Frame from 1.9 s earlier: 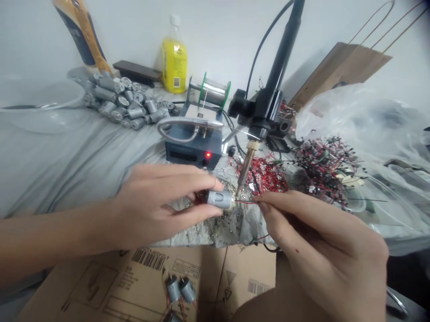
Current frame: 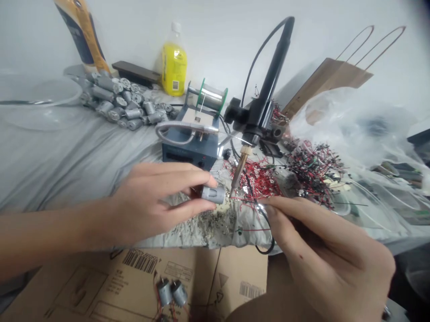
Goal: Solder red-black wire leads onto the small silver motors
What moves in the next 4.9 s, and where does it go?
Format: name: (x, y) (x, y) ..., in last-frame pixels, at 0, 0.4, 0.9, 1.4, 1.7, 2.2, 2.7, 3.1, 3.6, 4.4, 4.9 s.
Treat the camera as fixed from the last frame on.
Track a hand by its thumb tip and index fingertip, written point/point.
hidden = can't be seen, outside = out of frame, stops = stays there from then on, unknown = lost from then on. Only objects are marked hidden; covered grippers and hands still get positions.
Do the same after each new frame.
left hand: (218, 197)/(214, 188) (218, 196)/(216, 186) (220, 197)/(217, 185) (221, 197)/(218, 187) (219, 195)/(219, 187) (218, 193)/(219, 187) (218, 192)/(218, 188) (218, 192)/(217, 189) (218, 192)/(221, 191) (217, 192)/(222, 191) (217, 192)/(219, 186)
right hand: (274, 209)/(265, 211) (276, 207)/(268, 209) (271, 208)/(263, 210) (266, 206)/(258, 210) (263, 206)/(254, 209) (267, 208)/(257, 210) (267, 208)/(258, 208) (269, 210)/(260, 211) (264, 205)/(254, 206) (266, 206)/(254, 210) (262, 206)/(253, 205)

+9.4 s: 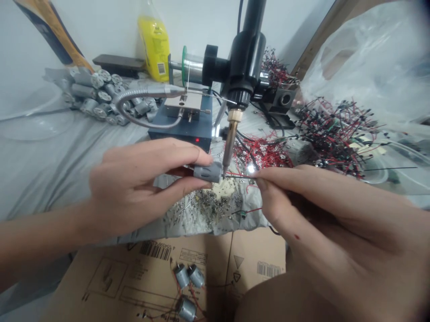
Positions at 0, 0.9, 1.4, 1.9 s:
left hand: (208, 172)/(211, 171) (206, 175)/(208, 168) (208, 176)/(208, 168) (209, 183)/(208, 170)

